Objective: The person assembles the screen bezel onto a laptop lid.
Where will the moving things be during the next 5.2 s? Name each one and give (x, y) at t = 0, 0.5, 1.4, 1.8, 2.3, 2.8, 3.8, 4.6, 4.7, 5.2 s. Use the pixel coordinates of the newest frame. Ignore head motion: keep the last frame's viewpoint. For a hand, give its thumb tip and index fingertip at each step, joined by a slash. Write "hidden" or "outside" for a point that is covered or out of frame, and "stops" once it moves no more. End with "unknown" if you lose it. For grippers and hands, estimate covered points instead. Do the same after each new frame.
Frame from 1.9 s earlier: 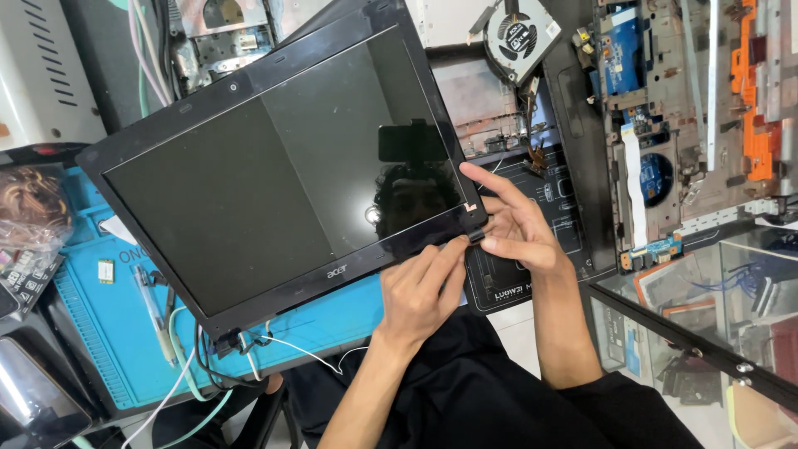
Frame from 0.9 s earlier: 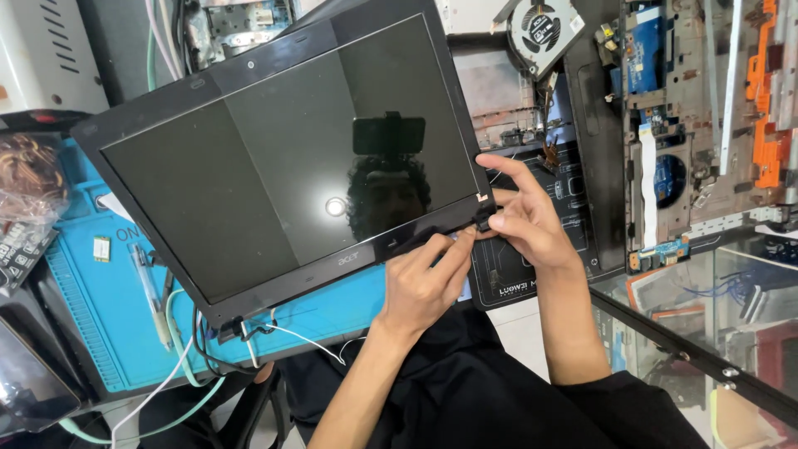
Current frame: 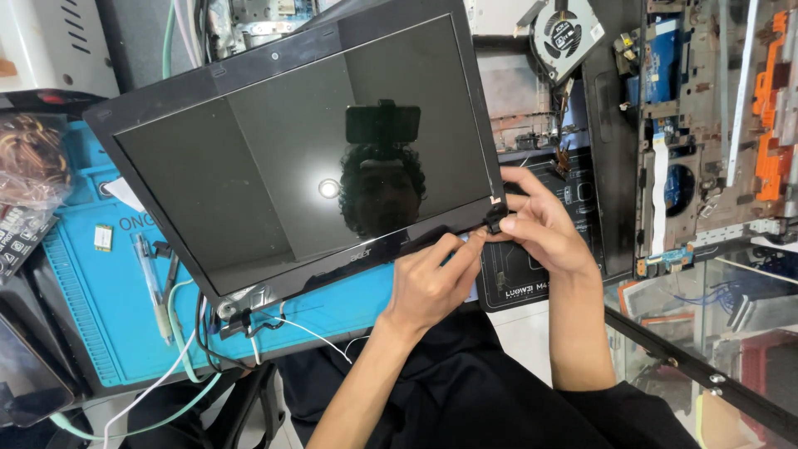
black Acer laptop lid with screen and bezel: (309, 156) (308, 156) (313, 154) (315, 152) (318, 153) (325, 145) (347, 147) (374, 123) (373, 121) (380, 113)
left hand: (474, 253)/(482, 232) (477, 252)/(484, 232) (483, 251)/(490, 233) (483, 251)/(489, 233) (487, 250)/(488, 237) (302, 260)/(291, 248) (193, 242)/(197, 235) (215, 194)/(218, 183) (212, 192)/(215, 183) (210, 189)/(217, 180)
right hand: (506, 222)/(492, 172) (497, 222)/(484, 194) (497, 213)/(481, 198) (495, 221)/(482, 211) (494, 220)/(479, 206) (494, 215)/(481, 194) (518, 214)/(505, 204) (548, 188)/(538, 177) (540, 189)/(541, 171) (326, 267)/(296, 242)

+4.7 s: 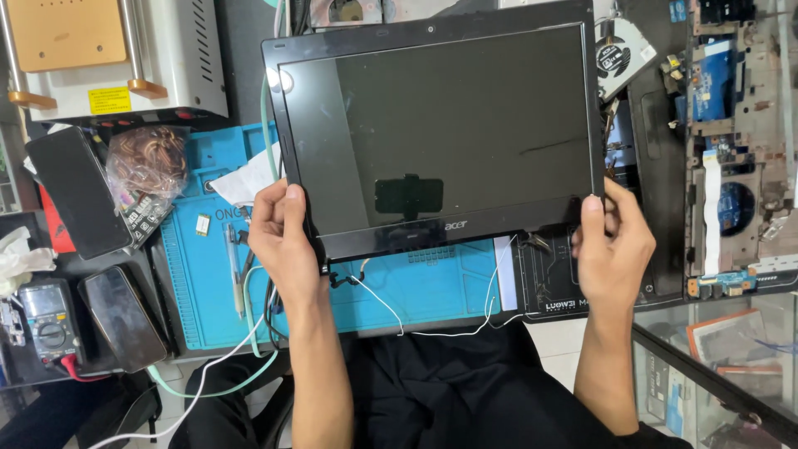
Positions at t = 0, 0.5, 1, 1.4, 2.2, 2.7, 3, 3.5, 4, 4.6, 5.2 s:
left hand: (295, 191)/(297, 184) (293, 189)/(298, 182) (287, 220)/(293, 204) (342, 274)/(328, 267) (340, 276)/(338, 275) (339, 278)/(335, 282) (342, 278)/(336, 279) (342, 278)/(337, 280) (342, 276)/(338, 278) (282, 261)/(311, 257) (306, 251)/(319, 262)
right hand: (590, 200)/(590, 185) (388, 261)/(368, 234) (367, 262)/(348, 227) (367, 265)/(350, 226) (373, 268)/(345, 233) (371, 271)/(345, 235) (372, 270)/(345, 236) (372, 264)/(343, 246) (381, 250)/(346, 244) stops

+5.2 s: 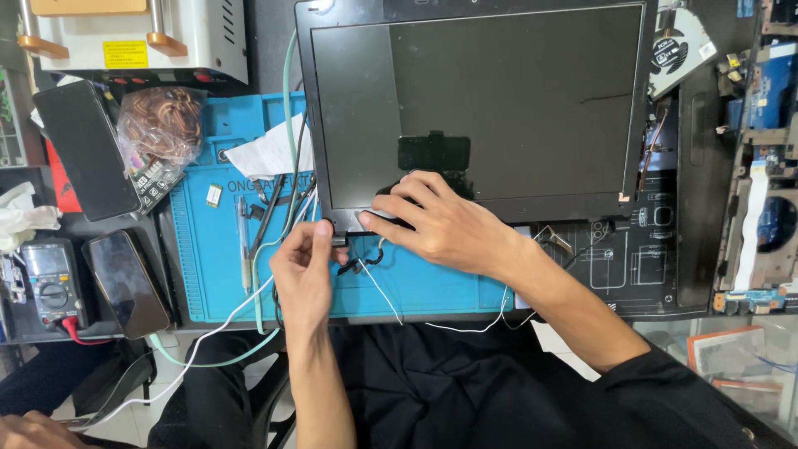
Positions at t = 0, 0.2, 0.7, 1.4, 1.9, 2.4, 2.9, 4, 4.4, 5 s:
left hand: (325, 223)/(338, 236) (326, 223)/(338, 238) (323, 218)/(338, 226) (336, 228)/(352, 253) (334, 230)/(344, 267) (337, 231)/(349, 257) (320, 227)/(350, 245) (333, 219)/(340, 226) (322, 196)/(329, 198) (311, 122)/(318, 138)

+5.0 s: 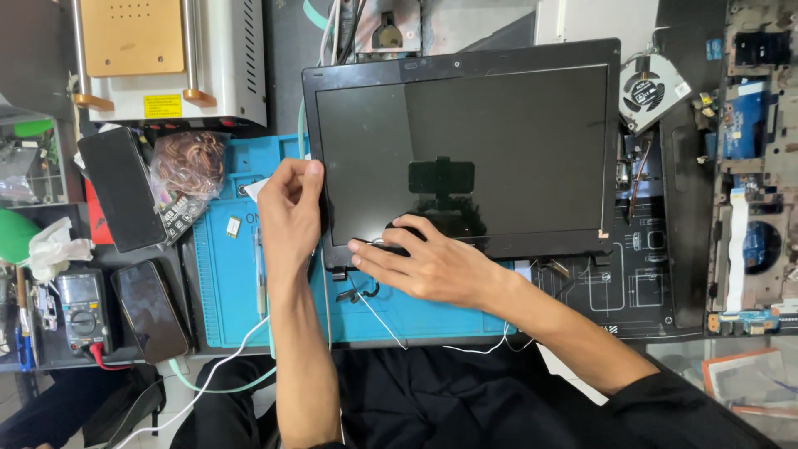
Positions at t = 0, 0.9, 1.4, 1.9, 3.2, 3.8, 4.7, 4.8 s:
left hand: (315, 162)/(322, 176) (301, 76)/(310, 99) (308, 159)/(302, 135) (358, 294)/(355, 267) (373, 277)/(347, 266) (374, 277)/(340, 280) (334, 281)/(310, 275) (337, 279)/(314, 272)
right hand: (394, 269)/(359, 255) (392, 269)/(367, 255) (397, 277)/(383, 262) (404, 279)/(386, 262) (412, 269)/(374, 236) (399, 280)/(373, 244) (405, 269)/(367, 230) (393, 274)/(365, 230)

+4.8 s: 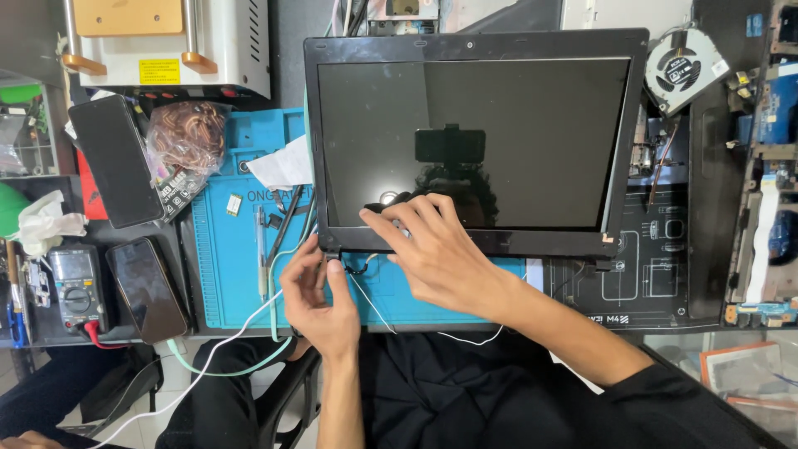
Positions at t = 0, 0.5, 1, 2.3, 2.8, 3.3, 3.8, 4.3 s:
left hand: (338, 261)/(314, 253) (345, 254)/(328, 254) (348, 251)/(330, 253) (366, 256)/(347, 221) stops
right hand: (396, 258)/(368, 211) (410, 252)/(370, 217) (410, 251)/(373, 203) (414, 257)/(381, 194) (412, 255)/(396, 219) (412, 245)/(399, 222) (403, 255)/(395, 220) (416, 243)/(401, 225)

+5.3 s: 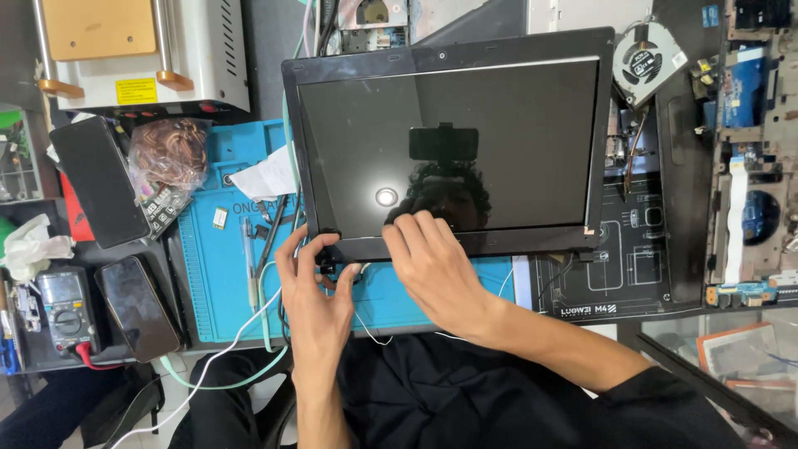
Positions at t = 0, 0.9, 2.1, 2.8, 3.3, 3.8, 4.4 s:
left hand: (356, 267)/(333, 236) (379, 276)/(372, 235) (365, 281)/(355, 230) (340, 292)/(323, 282) (343, 288)/(320, 284) (347, 282)/(309, 264) (338, 270)/(309, 260)
right hand: (410, 263)/(393, 229) (394, 265)/(390, 235) (398, 261)/(384, 236) (367, 268)/(390, 239) stops

